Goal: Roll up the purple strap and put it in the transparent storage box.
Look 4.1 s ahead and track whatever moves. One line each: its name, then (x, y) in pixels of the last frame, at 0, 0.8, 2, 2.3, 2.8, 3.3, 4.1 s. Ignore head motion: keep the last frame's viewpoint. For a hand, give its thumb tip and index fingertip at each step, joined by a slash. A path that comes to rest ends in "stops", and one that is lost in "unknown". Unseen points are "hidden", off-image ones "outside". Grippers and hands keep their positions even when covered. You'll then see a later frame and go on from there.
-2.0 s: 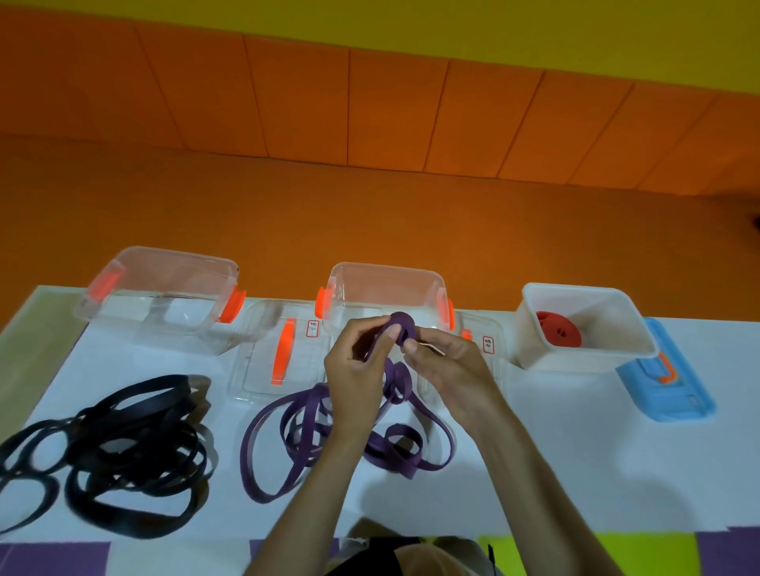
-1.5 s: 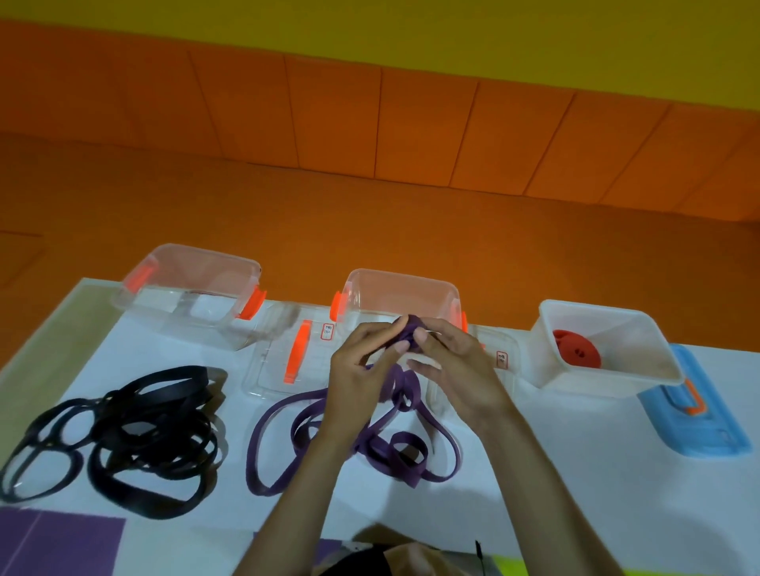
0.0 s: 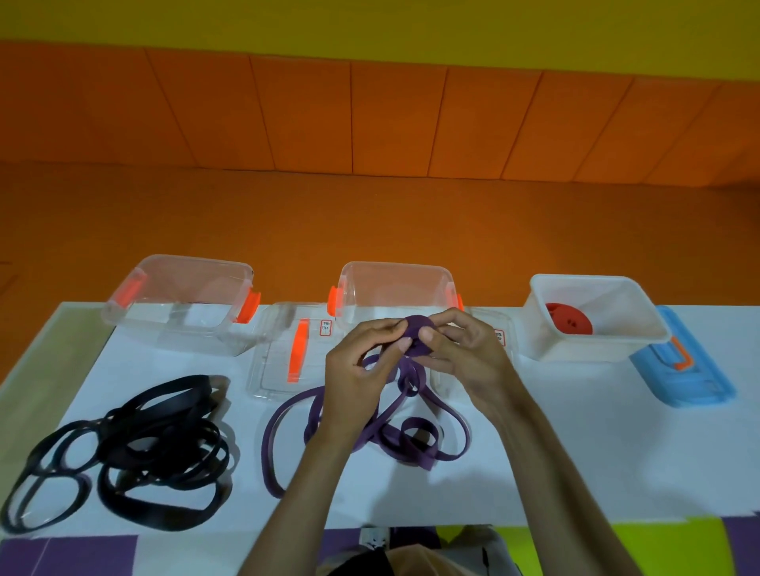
purple strap: (414, 336) (399, 324) (413, 339) (407, 341) (407, 330) (406, 320) (424, 324)
left hand: (404, 340)/(405, 320) (392, 320)/(377, 302) (410, 340)/(400, 320) (401, 344)/(394, 314) (397, 330)/(390, 306) (380, 324)/(380, 301) (409, 334)/(403, 305)
right hand: (419, 326)/(421, 329) (410, 323)/(411, 318) (422, 331)/(419, 322) (420, 340)/(414, 333) (427, 325)/(423, 318) (412, 323)/(408, 303) (429, 312)/(428, 299)

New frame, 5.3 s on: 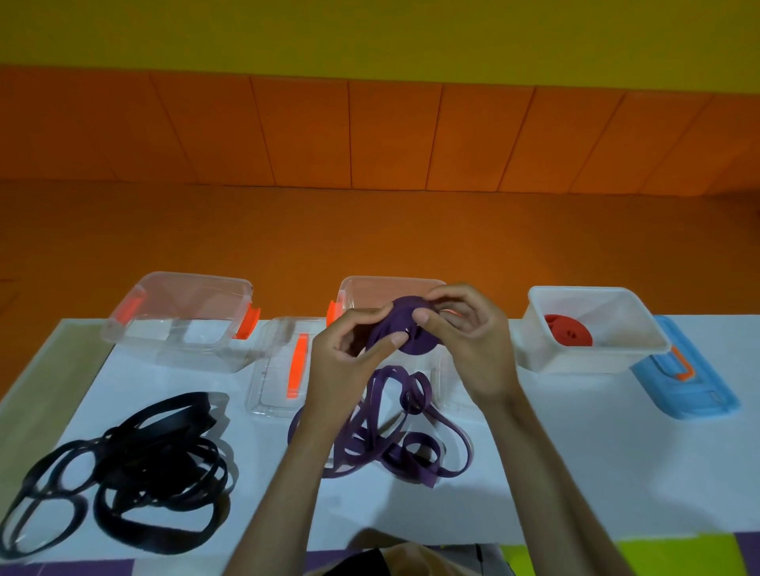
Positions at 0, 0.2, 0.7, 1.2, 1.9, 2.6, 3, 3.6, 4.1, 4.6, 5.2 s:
purple strap: (412, 325) (399, 325) (412, 309) (426, 314) (415, 320) (407, 326) (413, 328) (425, 324) (438, 328) (437, 326) (422, 330)
left hand: (401, 333)/(391, 310) (391, 324)/(378, 306) (401, 313)/(385, 297) (414, 320)/(409, 295) (405, 317)/(401, 298) (396, 326)/(384, 299) (395, 326)/(391, 302) (405, 319)/(395, 296) (422, 329)/(416, 303) (421, 332)/(411, 303) (404, 329)/(394, 296)
right hand: (415, 309)/(425, 296) (405, 315)/(424, 311) (420, 294)/(434, 291) (422, 293)/(431, 282) (420, 305)/(439, 299) (423, 305)/(430, 299) (421, 313)/(429, 297) (435, 300)/(448, 285) (441, 308)/(458, 291) (429, 308)/(443, 291) (417, 306)/(439, 299)

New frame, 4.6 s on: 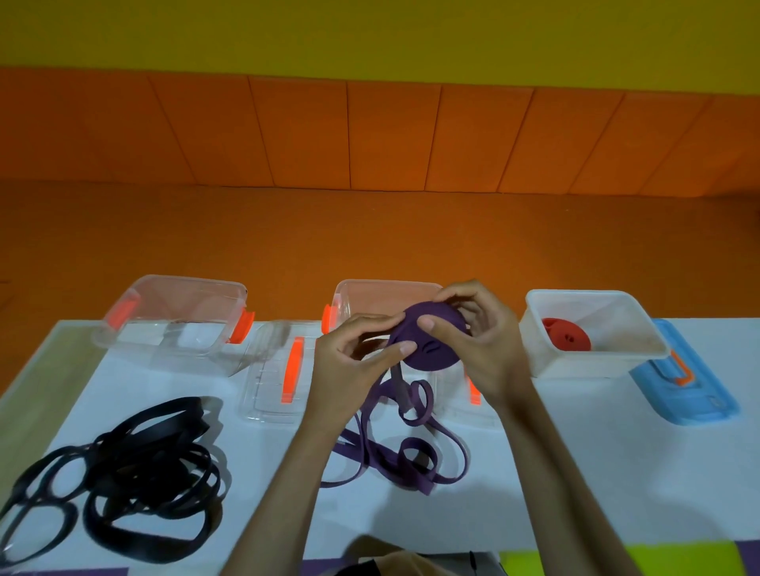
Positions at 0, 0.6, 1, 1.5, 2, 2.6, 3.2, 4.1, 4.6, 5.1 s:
purple strap: (429, 336) (413, 339) (420, 341) (438, 341) (438, 337) (447, 342) (443, 351) (419, 346) (411, 339) (394, 339)
left hand: (413, 342)/(403, 312) (395, 339)/(385, 305) (408, 341)/(400, 301) (390, 327)/(404, 308) (400, 332)/(413, 313) (405, 344)/(417, 327) (410, 364)/(413, 344) (389, 344)/(384, 317) (389, 339)/(375, 313) (374, 331)/(362, 310)
right hand: (420, 318)/(434, 300) (408, 315)/(431, 308) (416, 315)/(433, 305) (414, 321)/(428, 296) (416, 319)/(431, 292) (422, 324)/(434, 293) (416, 336)/(426, 312) (427, 329)/(436, 313) (419, 322)/(439, 309) (402, 328)/(428, 316)

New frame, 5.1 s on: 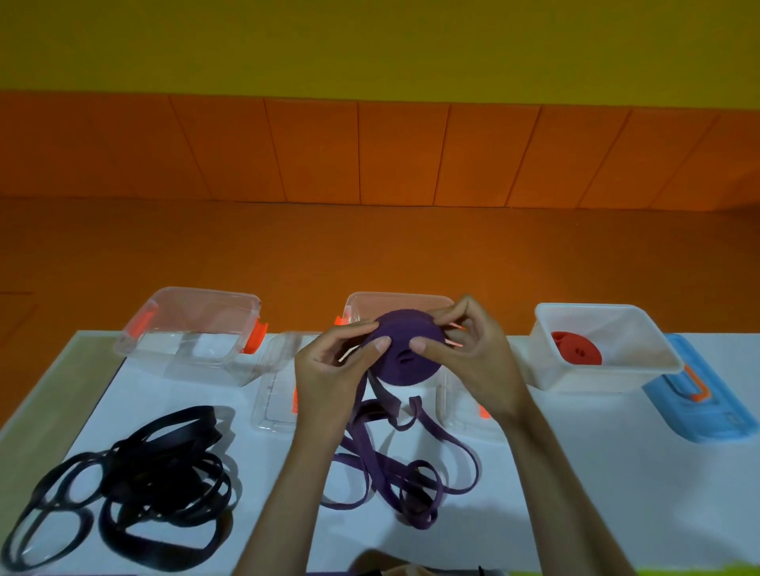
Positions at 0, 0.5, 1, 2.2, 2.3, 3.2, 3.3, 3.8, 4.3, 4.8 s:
purple strap: (405, 348) (417, 358) (414, 365) (432, 354) (430, 351) (424, 344) (426, 336) (439, 339) (461, 340) (462, 349)
left hand: (385, 340)/(374, 320) (397, 355)/(384, 323) (394, 341)/(377, 310) (403, 355)/(398, 323) (397, 345)/(388, 319) (396, 335)/(384, 309) (400, 333)/(392, 297) (376, 359)/(381, 354) (343, 415)/(354, 397) (369, 398)/(358, 367)
right hand: (413, 337)/(437, 326) (408, 339)/(434, 331) (422, 326)/(442, 328) (421, 315)/(432, 307) (425, 310)/(434, 306) (417, 311)/(436, 292) (424, 300)/(436, 282) (435, 311)/(452, 288) (461, 311)/(478, 291) (454, 322)/(475, 299)

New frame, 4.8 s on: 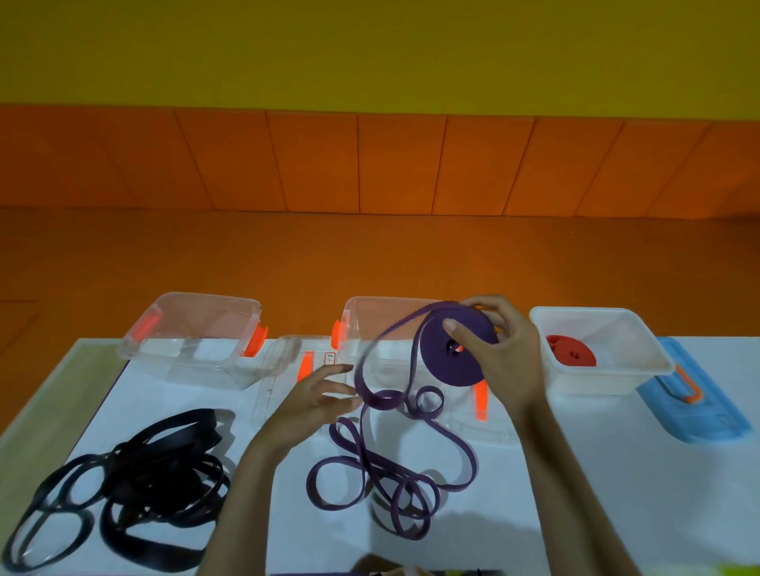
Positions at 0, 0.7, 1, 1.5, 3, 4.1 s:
purple strap: (455, 346) (425, 363) (416, 347) (419, 347) (415, 376) (404, 339)
left hand: (366, 395)/(356, 367) (396, 357)/(394, 326) (388, 328)/(381, 315) (390, 340)/(380, 327) (385, 360)/(367, 357) (387, 319)/(381, 323)
right hand: (447, 320)/(467, 297) (409, 341)/(422, 316) (416, 315)/(441, 314) (418, 312)/(431, 291) (414, 367)/(438, 342) (419, 330)/(420, 323)

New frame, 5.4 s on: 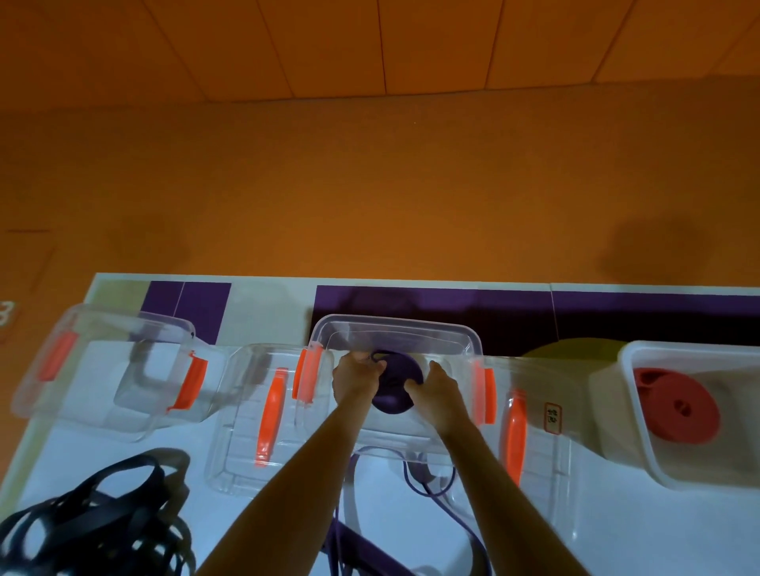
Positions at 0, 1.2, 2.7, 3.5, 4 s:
purple strap: (394, 381) (372, 414) hidden hidden hidden
purple strap: (398, 534) (388, 529) outside (320, 545) (318, 547)
left hand: (380, 361)/(373, 363) outside outside outside outside
right hand: (411, 379)/(425, 366) outside outside outside outside

